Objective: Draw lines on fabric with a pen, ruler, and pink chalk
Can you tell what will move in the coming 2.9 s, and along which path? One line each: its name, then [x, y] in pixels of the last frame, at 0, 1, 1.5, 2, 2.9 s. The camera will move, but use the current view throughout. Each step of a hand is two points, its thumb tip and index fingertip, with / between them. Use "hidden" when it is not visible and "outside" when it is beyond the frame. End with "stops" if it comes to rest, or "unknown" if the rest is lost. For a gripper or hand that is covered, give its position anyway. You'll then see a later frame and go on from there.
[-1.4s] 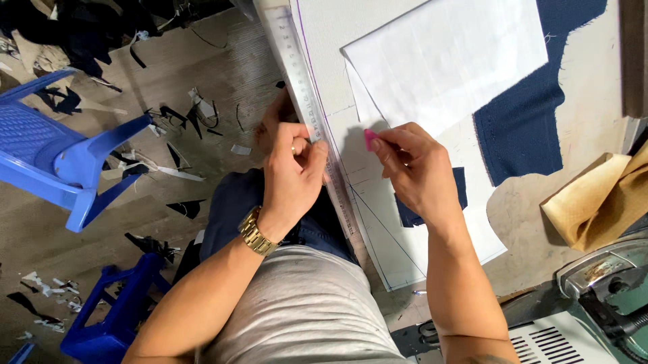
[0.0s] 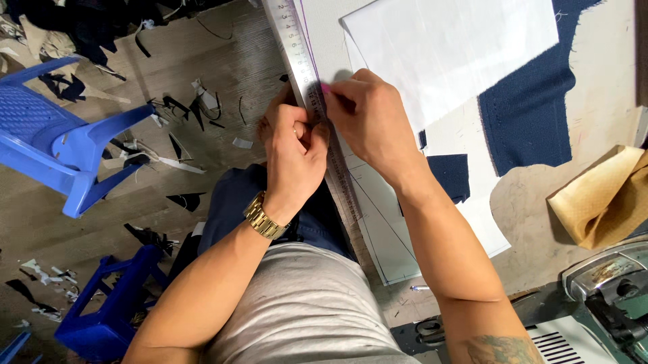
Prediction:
metal ruler: [314, 106] [323, 126] [323, 125] [311, 135] [414, 262]
pink chalk: [326, 89] [335, 116] [336, 118] [385, 184] [404, 308]
left hand: [316, 129]/[308, 125] [324, 148]/[317, 143] [324, 147]/[316, 143] [316, 152]/[308, 147] [399, 268]/[412, 256]
right hand: [327, 95]/[333, 110] [339, 125]/[336, 121] [340, 130]/[337, 126] [385, 191]/[384, 186] [408, 312]/[405, 308]

